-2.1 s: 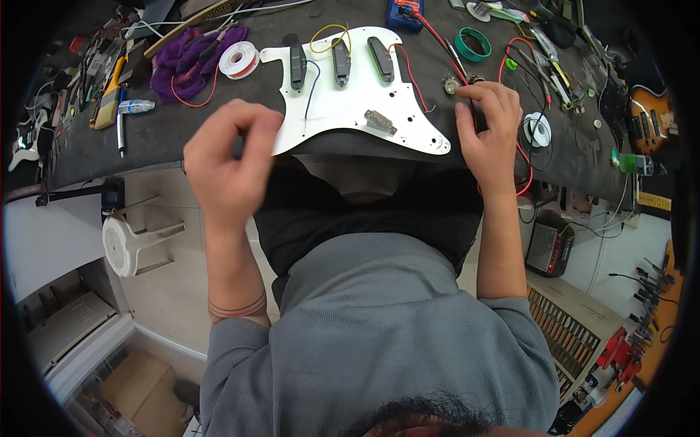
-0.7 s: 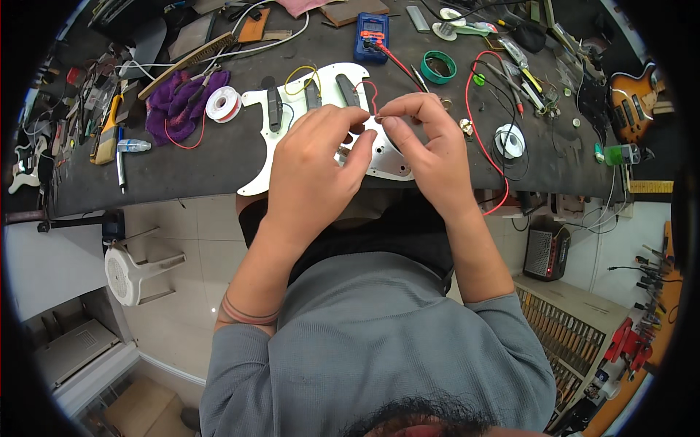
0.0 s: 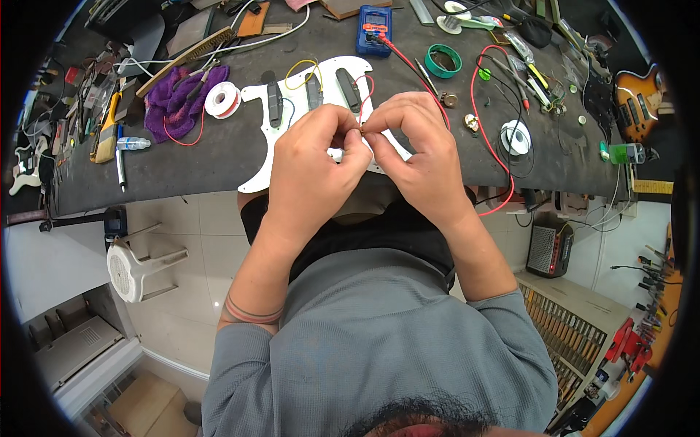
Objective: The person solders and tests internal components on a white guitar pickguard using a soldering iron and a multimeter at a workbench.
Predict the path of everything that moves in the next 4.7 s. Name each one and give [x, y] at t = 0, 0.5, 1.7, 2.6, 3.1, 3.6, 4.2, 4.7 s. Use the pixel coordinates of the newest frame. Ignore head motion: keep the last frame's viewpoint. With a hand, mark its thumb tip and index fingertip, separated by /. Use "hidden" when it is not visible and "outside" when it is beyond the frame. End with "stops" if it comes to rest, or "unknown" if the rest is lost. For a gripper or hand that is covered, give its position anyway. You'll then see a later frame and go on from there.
left hand: [355, 135]/[351, 131] [365, 111]/[370, 96] [379, 102]/[382, 97] [370, 117]/[369, 123] [374, 116]/[373, 125] [333, 121]/[330, 125] [243, 116]/[242, 109] [285, 152]/[278, 141]
right hand: [373, 138]/[376, 129] [389, 118]/[393, 110] [404, 114]/[407, 107] [412, 117]/[413, 109] [396, 118]/[400, 109] [412, 140]/[422, 134] [409, 154]/[414, 148] [416, 145]/[420, 139]

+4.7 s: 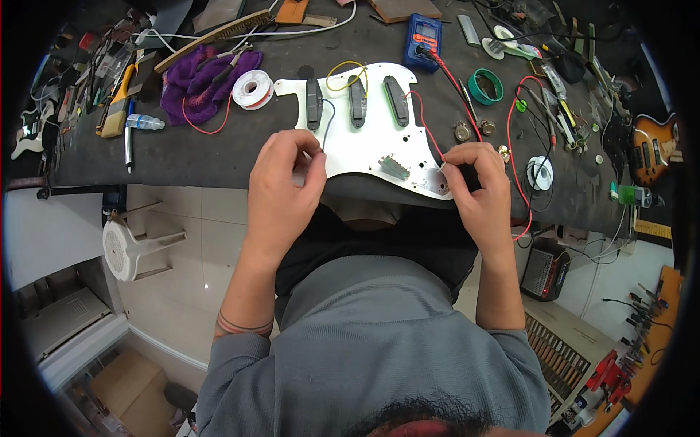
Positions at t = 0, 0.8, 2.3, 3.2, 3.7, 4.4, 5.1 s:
left hand: [316, 156]/[312, 145] [319, 57]/[316, 44] [332, 44]/[309, 28] [314, 52]/[295, 34] [316, 54]/[296, 36] [328, 51]/[311, 43] [333, 53]/[315, 41]
right hand: [450, 168]/[456, 164] [453, 50]/[449, 37] [427, 20]/outside [394, 57]/[384, 40] [370, 68]/[368, 65] [393, 3]/outside outside

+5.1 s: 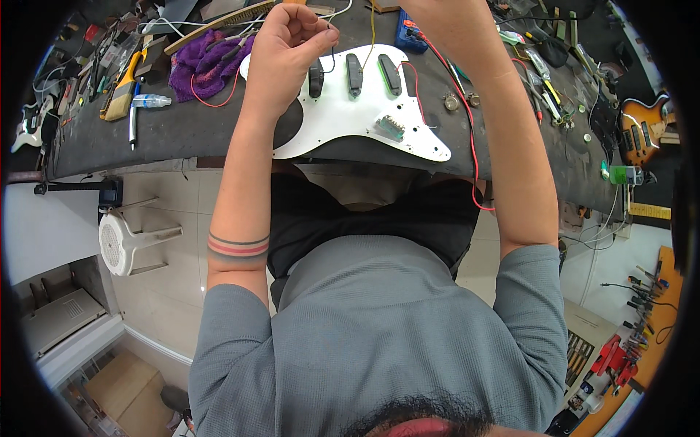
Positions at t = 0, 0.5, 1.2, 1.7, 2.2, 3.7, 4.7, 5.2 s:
green pickup with blue wire: [315, 78] [315, 78] [313, 77] [303, 74] [285, 79] [254, 128] [308, 103] [328, 118]
pickup with red wire: [388, 75] [388, 75] [389, 72] [382, 59] [471, 54] [330, 25] [341, 25] [341, 25]
green pickup cover: hidden hidden hidden hidden [467, 55] [327, 27] [341, 29] [341, 29]
left hand: [334, 32]/[318, 22] [321, 51]/[311, 28] [321, 75]/[309, 57] [305, 81]/[301, 56] [270, 90]/[269, 59] [235, 140]/[253, 86] [303, 96]/[304, 70] [336, 118]/[339, 95]
right hand: outside [416, 44]/[413, 24] [380, 80]/[402, 67] [380, 71]/[396, 67] [468, 39]/[458, 40] [336, 31]/[334, 14] [336, 80]/[369, 71] [348, 76]/[370, 76]

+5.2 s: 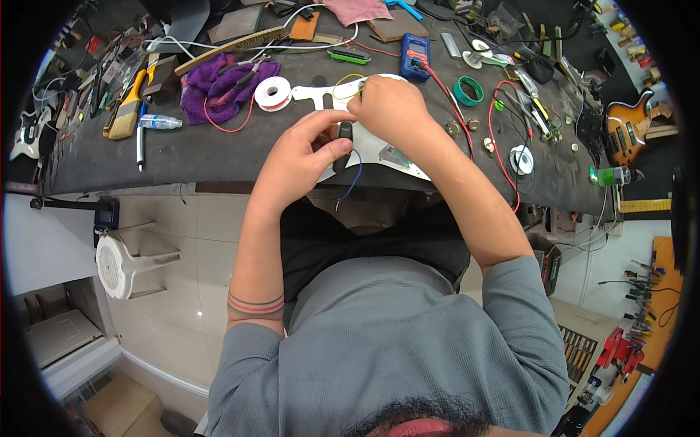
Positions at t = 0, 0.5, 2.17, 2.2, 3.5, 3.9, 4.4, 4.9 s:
white guitar pickguard: [366, 140] [366, 140] [385, 120] [388, 118] [373, 131] [286, 167] [250, 189] [242, 182]
green pickup with blue wire: [343, 145] [326, 130] [374, 110] [378, 111] [374, 158] [289, 198] [237, 221] [226, 210]
pickup with yellow wire: [362, 92] hidden hidden hidden [333, 71] stops
left hand: [350, 146]/[352, 123] [321, 122]/[329, 102] [373, 107]/[368, 84] [377, 109]/[372, 85] [370, 166]/[346, 113] [258, 219]/[240, 198] [216, 237]/[201, 212] [208, 219]/[197, 198]
right hand: [357, 104]/[376, 103] [328, 72]/[345, 68] [409, 115]/[408, 113] [412, 114]/[410, 113] [395, 192]/[409, 158] [326, 256]/[304, 211] [277, 245]/[238, 218] [257, 226]/[222, 182]

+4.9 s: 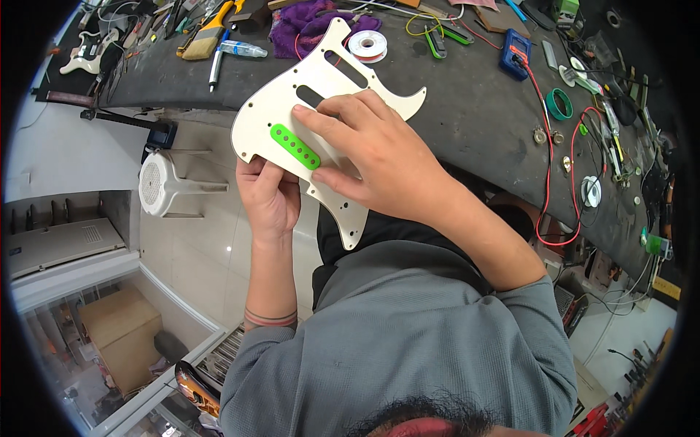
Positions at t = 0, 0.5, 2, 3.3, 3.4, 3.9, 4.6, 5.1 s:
white guitar pickguard: [320, 122] [317, 124] [321, 130] [323, 135] [324, 135] [326, 132] [341, 112] [403, 104]
green pickup with blue wire: [295, 146] [293, 155] [292, 154] [292, 150] [293, 150] [297, 149] [311, 123] [366, 87]
pickup with yellow wire: [435, 43] [435, 43] [435, 43] [444, 39] [445, 38] [449, 50] stops
green pickup cover: [431, 44] [431, 44] [431, 44] [440, 37] [441, 37] [444, 48] stops
left hand: [274, 151]/[268, 128] [276, 161]/[269, 135] [260, 157]/[269, 127] [262, 153]/[280, 133] [265, 152]/[282, 133] [267, 159]/[280, 138] [297, 123]/[295, 106] [363, 76]/[357, 65]
right hand: [327, 169]/[304, 113] [326, 175]/[302, 115] [325, 174]/[306, 127] [448, 40]/[458, 38] [449, 42]/[458, 44] [451, 58]/[464, 48] [338, 153]/[310, 107] [375, 117]/[382, 68]

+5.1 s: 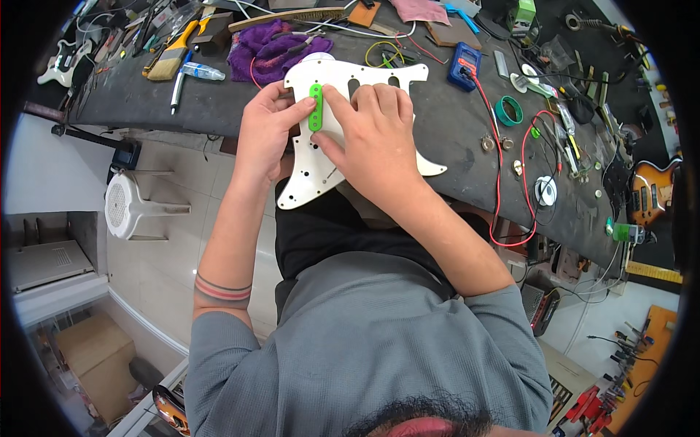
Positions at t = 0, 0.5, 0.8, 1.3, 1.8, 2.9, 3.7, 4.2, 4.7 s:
white guitar pickguard: [350, 122] [396, 147] [400, 147] stops
green pickup with blue wire: [315, 107] [368, 124] [373, 123] stops
pickup with yellow wire: [392, 62] [392, 62] [392, 62] [392, 62] [392, 62] [411, 28] [374, 30] [383, 57] [379, 28]
pickup with red wire: [402, 59] [402, 59] [402, 59] [402, 59] [402, 59] [402, 59] [398, 55] [399, 47] [410, 44]
green pickup cover: [387, 63] [387, 63] [387, 63] [387, 63] [387, 63] [414, 39] [418, 77] stops
left hand: [311, 97]/[307, 86] [364, 111]/[352, 89] [370, 111]/[363, 89] [366, 117]/[362, 92] [359, 125]/[362, 98] [395, 34]/[400, 20] [373, 30]/[383, 21] [372, 64]/[382, 55] [378, 29]/[383, 20]
right hand: [323, 136]/[329, 89] [377, 152]/[388, 110] [381, 152]/[394, 110] [379, 153]/[394, 112] [378, 153]/[392, 113] [418, 42]/[424, 35] [403, 62]/[413, 51] [411, 54]/[418, 49] [419, 47]/[427, 50]

